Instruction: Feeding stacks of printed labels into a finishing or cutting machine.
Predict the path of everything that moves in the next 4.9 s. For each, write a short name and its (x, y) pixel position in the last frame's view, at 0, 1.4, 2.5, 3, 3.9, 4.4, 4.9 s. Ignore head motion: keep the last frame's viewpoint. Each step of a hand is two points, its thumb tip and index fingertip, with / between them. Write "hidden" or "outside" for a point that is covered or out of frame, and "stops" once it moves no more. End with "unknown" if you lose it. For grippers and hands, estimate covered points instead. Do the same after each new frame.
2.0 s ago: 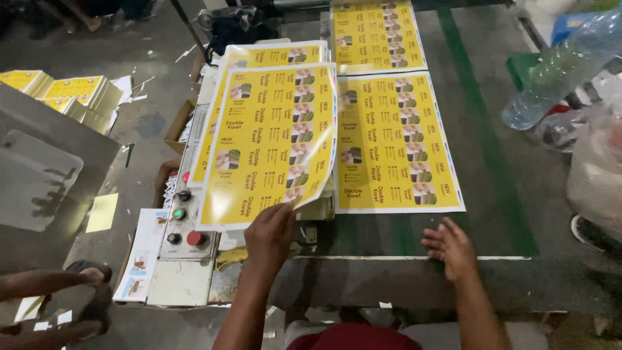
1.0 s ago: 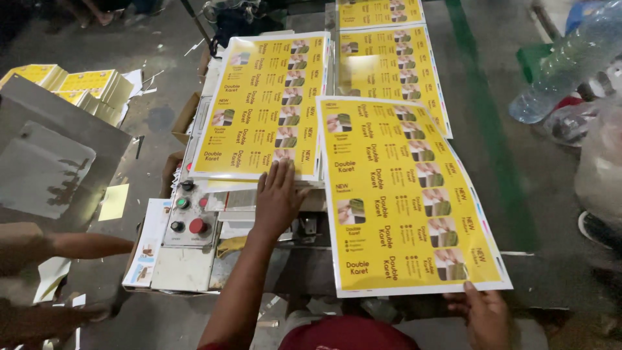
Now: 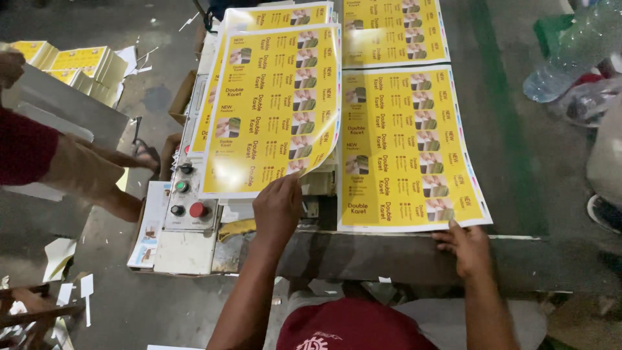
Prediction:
yellow printed label sheet: (406, 146) (399, 34) (399, 34) (399, 34) (399, 34) (399, 34) hidden
yellow printed label sheet: (275, 109) (418, 178) (409, 150) (375, 21) stops
yellow printed label sheet: (277, 17) (277, 17) (281, 109) (291, 137) (398, 168) (401, 176) (404, 183)
yellow printed label sheet: hidden hidden (273, 26) (273, 26) (273, 26) (169, 88) (176, 103)
left hand: (297, 182)/(297, 177) (307, 176)/(281, 146) (289, 181)/(290, 173) (329, 215)/(331, 200) (297, 169)/(283, 147) (289, 168)/(286, 154) (286, 174)/(287, 167)
right hand: (454, 223)/(453, 221) (492, 276)/(488, 271) (464, 230)/(464, 224) (425, 243)/(424, 228) (484, 263)/(478, 253) unknown

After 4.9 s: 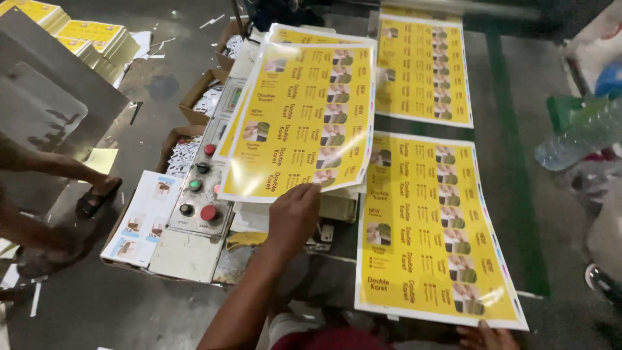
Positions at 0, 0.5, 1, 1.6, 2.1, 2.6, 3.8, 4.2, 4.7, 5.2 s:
yellow printed label sheet: (432, 224) (466, 184) (559, 117) (559, 117) (559, 117) (559, 117) (559, 117) (559, 117) hidden hidden
yellow printed label sheet: (301, 119) (369, 145) (415, 176) (435, 211) (455, 231) (452, 217) (453, 102) stops
yellow printed label sheet: (316, 37) (316, 37) (316, 37) (316, 37) (316, 37) (313, 123) (374, 188) (415, 218) (440, 232) (442, 209)
yellow printed label sheet: hidden hidden hidden hidden hidden (319, 127) (319, 127) (319, 127) (371, 134) (375, 145)
left hand: (319, 193)/(320, 187) (314, 207)/(315, 197) (343, 234)/(348, 221) (353, 222)/(354, 206) (319, 197)/(308, 170) (322, 200)/(325, 189) (391, 266)/(392, 241) (319, 199)/(303, 171) (306, 187)/(307, 179) (310, 201)/(311, 192)
right hand: (479, 323)/(478, 320) (458, 253)/(453, 250) (423, 258)/(419, 247) (435, 281)/(430, 272) (472, 323)/(469, 317) (461, 306)/(458, 301) (437, 278)/(434, 267) (476, 322)/(475, 307) (478, 335)/(472, 331) (470, 296)/(468, 294)

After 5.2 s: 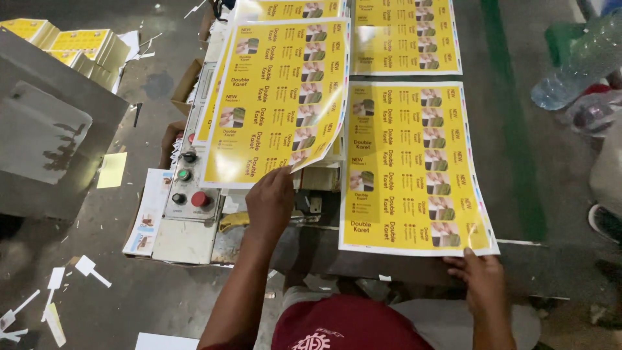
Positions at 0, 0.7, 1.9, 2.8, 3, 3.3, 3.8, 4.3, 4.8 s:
yellow printed label sheet: (413, 165) outside outside outside outside outside outside hidden hidden
yellow printed label sheet: (277, 102) (327, 128) (424, 211) (421, 148) (422, 38) stops
yellow printed label sheet: (287, 10) (287, 10) (267, 102) (282, 111) (293, 119) (339, 153) (395, 173) (428, 192) (419, 186)
yellow printed label sheet: hidden hidden hidden (287, 13) (287, 13) (287, 13) (287, 13) (278, 84) (283, 106)
left hand: (287, 178)/(287, 168) (344, 217)/(345, 203) (296, 172)/(294, 164) (295, 186)/(295, 178) (312, 198)/(313, 184) (374, 240)/(375, 223) (309, 168)/(307, 152) (290, 167)/(288, 152) (295, 181)/(296, 167)
right hand: (470, 252)/(469, 249) (395, 244)/(392, 229) (471, 263)/(471, 246) (448, 230)/(443, 226) (433, 241)/(433, 230) (385, 243)/(380, 230) (461, 266)/(457, 258) (481, 289)/(478, 283) (469, 284)/(463, 281)

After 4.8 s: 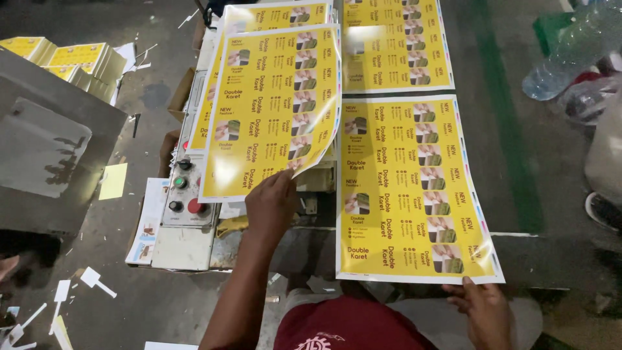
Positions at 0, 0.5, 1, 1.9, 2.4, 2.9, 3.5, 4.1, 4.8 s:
yellow printed label sheet: (410, 185) (404, 149) (394, 44) (394, 44) (394, 44) (394, 44) (394, 44) (394, 44) hidden
yellow printed label sheet: (272, 112) (270, 116) (317, 154) (424, 188) (413, 191) (403, 161) (393, 51) stops
yellow printed label sheet: (277, 17) (277, 17) (277, 17) (277, 17) (272, 111) (271, 114) (310, 152) (384, 177) (418, 187)
yellow printed label sheet: hidden hidden hidden hidden (270, 27) (270, 27) (270, 27) (270, 27) (264, 94)
left hand: (290, 185)/(291, 171) (291, 185)/(294, 174) (367, 235)/(366, 218) (295, 177)/(287, 156) (295, 174)/(294, 165) (292, 179)/(292, 170) (366, 232)/(362, 217) (299, 168)/(294, 146) (283, 162)/(283, 159)
right hand: (470, 281)/(464, 278) (454, 228)/(458, 222) (388, 251)/(382, 240) (490, 286)/(487, 281) (479, 283)/(475, 284) (458, 239)/(456, 232) (394, 253)/(389, 234) (463, 262)/(460, 256) (481, 283)/(477, 280)

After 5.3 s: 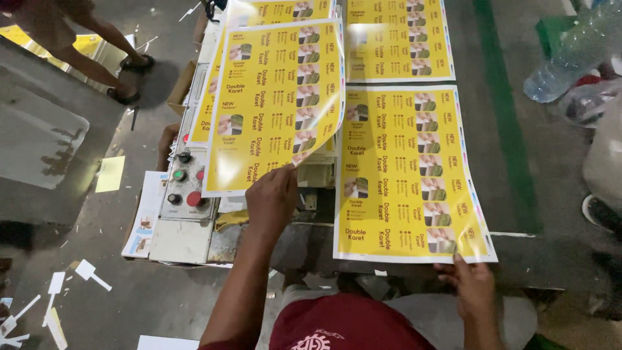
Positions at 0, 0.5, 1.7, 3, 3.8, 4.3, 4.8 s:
yellow printed label sheet: (408, 171) (403, 30) (403, 30) (403, 30) (403, 30) hidden hidden
yellow printed label sheet: (275, 107) (281, 124) (425, 191) (418, 55) stops
yellow printed label sheet: (277, 12) (277, 12) (277, 12) (277, 112) (382, 176) (434, 189) (417, 187)
yellow printed label sheet: hidden hidden hidden (267, 78) (267, 78) (267, 78) (274, 111)
left hand: (290, 174)/(291, 167) (320, 200)/(323, 184) (290, 169)/(286, 149) (301, 189)/(301, 175) (318, 182)/(316, 164) (297, 170)/(289, 150) (291, 172)/(287, 175)
right hand: (459, 257)/(459, 253) (438, 248)/(438, 234) (487, 281)/(484, 275) (441, 247)/(445, 233) (457, 258)/(452, 249) (488, 285)/(482, 282) (474, 282)/(469, 275)

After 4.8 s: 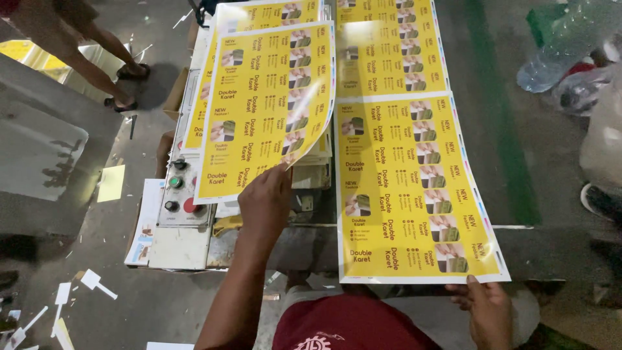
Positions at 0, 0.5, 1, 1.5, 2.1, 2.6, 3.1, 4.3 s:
yellow printed label sheet: (410, 185) (397, 157) (407, 66) stops
yellow printed label sheet: (267, 112) (270, 114) (297, 140) (355, 176) (426, 190) (412, 188) (398, 153) (389, 41)
yellow printed label sheet: (267, 16) (267, 16) (267, 16) (267, 16) (267, 16) (272, 108) (263, 111) (406, 176)
left hand: (286, 172)/(283, 176) (290, 182)/(290, 171) (350, 224)/(350, 209) (337, 201)/(332, 179) (291, 173)/(284, 153) (292, 174)/(292, 166) (292, 182)/(292, 171) (302, 170)/(278, 142)
right hand: (473, 279)/(468, 272) (453, 237)/(451, 231) (400, 252)/(395, 236) (431, 247)/(427, 239) (487, 282)/(485, 277) (472, 278)/(469, 278) (451, 234)/(449, 229) (483, 269)/(479, 260)

